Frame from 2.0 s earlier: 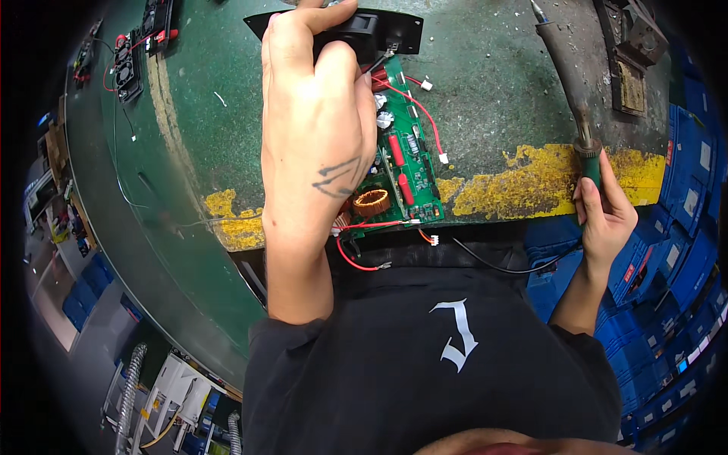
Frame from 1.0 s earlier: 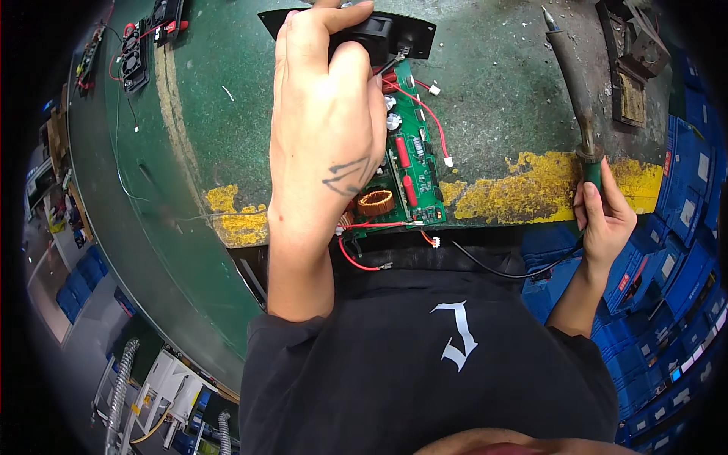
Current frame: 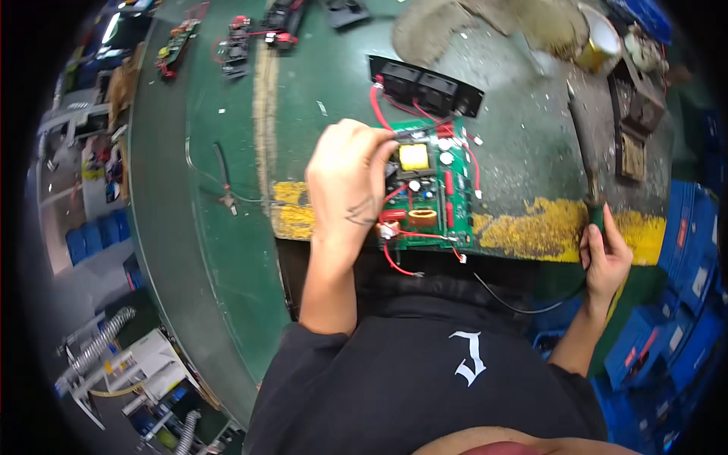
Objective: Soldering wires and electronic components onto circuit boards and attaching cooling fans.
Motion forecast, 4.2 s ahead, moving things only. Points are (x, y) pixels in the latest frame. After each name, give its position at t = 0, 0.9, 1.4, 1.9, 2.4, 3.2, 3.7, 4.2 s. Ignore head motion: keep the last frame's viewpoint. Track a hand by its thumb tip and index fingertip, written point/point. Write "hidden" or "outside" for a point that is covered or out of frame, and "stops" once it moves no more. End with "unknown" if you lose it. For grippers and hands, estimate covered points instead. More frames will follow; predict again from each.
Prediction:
soldering iron with green handle: (588, 171) (587, 153) (592, 145) (599, 148) (604, 165) (610, 181) (604, 173) (598, 161)
green circuit board with wired fan panel: (421, 182) (149, 307) (158, 327) (194, 309) (210, 325) (205, 341) stops
green circuit board with wired fan panel: (176, 45) (176, 45) (176, 45) (176, 45) (176, 45) (156, 108) (147, 147) (116, 233)
left hand: (390, 145)/(386, 137) (133, 237)/(127, 240) (126, 327)/(126, 325) (172, 321)/(174, 323) (190, 328)/(194, 332) (155, 138)/(155, 138) (131, 173)/(131, 172) (103, 213)/(105, 211)
right hand: (592, 228)/(601, 200) (595, 209)/(600, 184) (602, 204)/(606, 180) (606, 207)/(611, 184) (609, 222)/(616, 198) (612, 235)/(619, 213) (608, 231)/(615, 208) (602, 219)/(609, 193)

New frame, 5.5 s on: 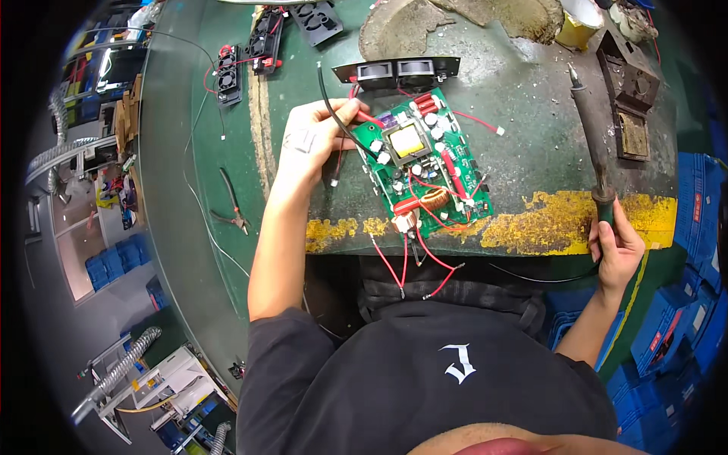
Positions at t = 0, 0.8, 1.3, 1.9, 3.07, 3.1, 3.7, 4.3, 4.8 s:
soldering iron with green handle: (596, 157) (610, 168) (595, 162) (550, 137) (527, 130) (528, 131) (537, 136) (548, 134) (559, 131)
green circuit board with wired fan panel: (421, 159) (431, 161) (431, 161) (431, 161) (431, 161) (431, 161) (431, 161) (428, 161) (441, 168)
silver solder wire: (188, 171) (211, 248) (184, 202) (295, 148) (326, 126) (327, 126) (369, 197) (272, 186) (272, 186)
left hand: (358, 102)/(364, 112) (293, 320)/(289, 299) (197, 269)/(199, 267) (411, 118)/(411, 104) (416, 116)/(424, 94) (416, 116)/(424, 95) (343, 195)/(338, 193) (378, 125)/(381, 110) (430, 105)/(430, 96)
right hand: (601, 223)/(609, 192) (616, 216)/(622, 189) (606, 227)/(617, 195) (599, 196)/(595, 153) (578, 179)/(570, 135) (578, 179)/(570, 135) (588, 189)/(582, 148) (592, 188)/(590, 147) (597, 190)/(599, 150)

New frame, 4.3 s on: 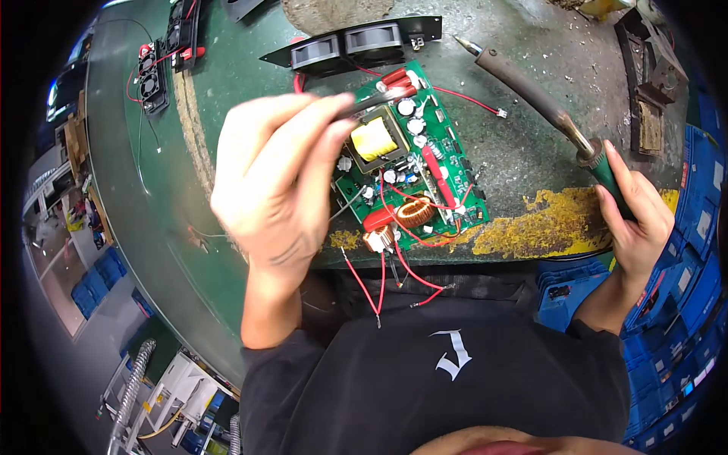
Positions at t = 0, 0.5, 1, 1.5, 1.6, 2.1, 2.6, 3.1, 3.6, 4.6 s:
soldering iron with green handle: (555, 116) (567, 113) (577, 117) (561, 111) (548, 113) (536, 100) (538, 102) (508, 106) (498, 103) (488, 102)
green circuit board with wired fan panel: (404, 157) (419, 161) (416, 160) (399, 169) (400, 169) (398, 168) (391, 164) (403, 164) (412, 168) (410, 171)
left hand: (331, 124)/(331, 103) (403, 84)/(402, 72) (384, 97)/(374, 88) (341, 112)/(322, 109) (338, 109)/(321, 111) (341, 97)/(325, 98) (330, 98)/(321, 88) (343, 114)/(332, 99) (349, 110)/(337, 102) (347, 110)/(330, 111)
right hand: (602, 184)/(608, 142) (607, 186)/(615, 145) (616, 198)/(627, 158) (610, 197)/(619, 152) (604, 194)/(610, 149) (599, 180)/(600, 130) (601, 183)/(604, 134) (590, 179)/(582, 124) (587, 172)/(573, 112) (583, 168)/(568, 107)

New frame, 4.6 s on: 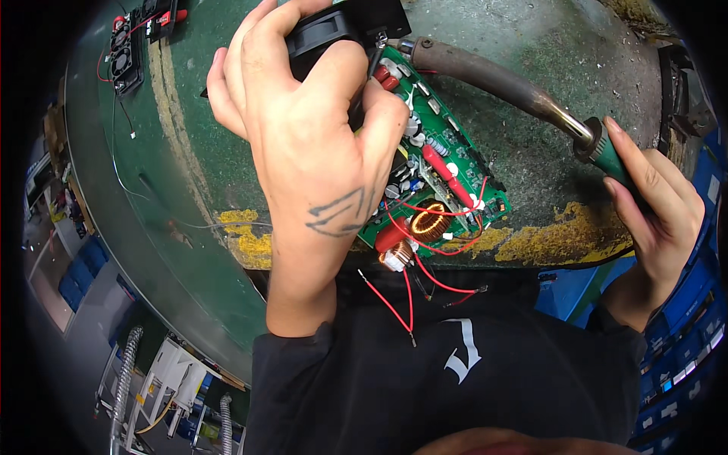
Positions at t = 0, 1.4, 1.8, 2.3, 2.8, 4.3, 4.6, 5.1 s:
soldering iron with green handle: (526, 97) (524, 100) (524, 102) (525, 101) (527, 105) (615, 156) stops
left hand: (365, 89)/(345, 89) (366, 86)/(348, 85) (364, 87)/(350, 83) (368, 90)/(352, 86) (370, 92)/(352, 88) (376, 80)/(358, 82) stops
right hand: (615, 186)/(616, 125) (612, 192)/(610, 129) (612, 194)/(612, 131) (608, 191)/(613, 132) (609, 196)/(615, 135) (613, 230)/(630, 202) stops

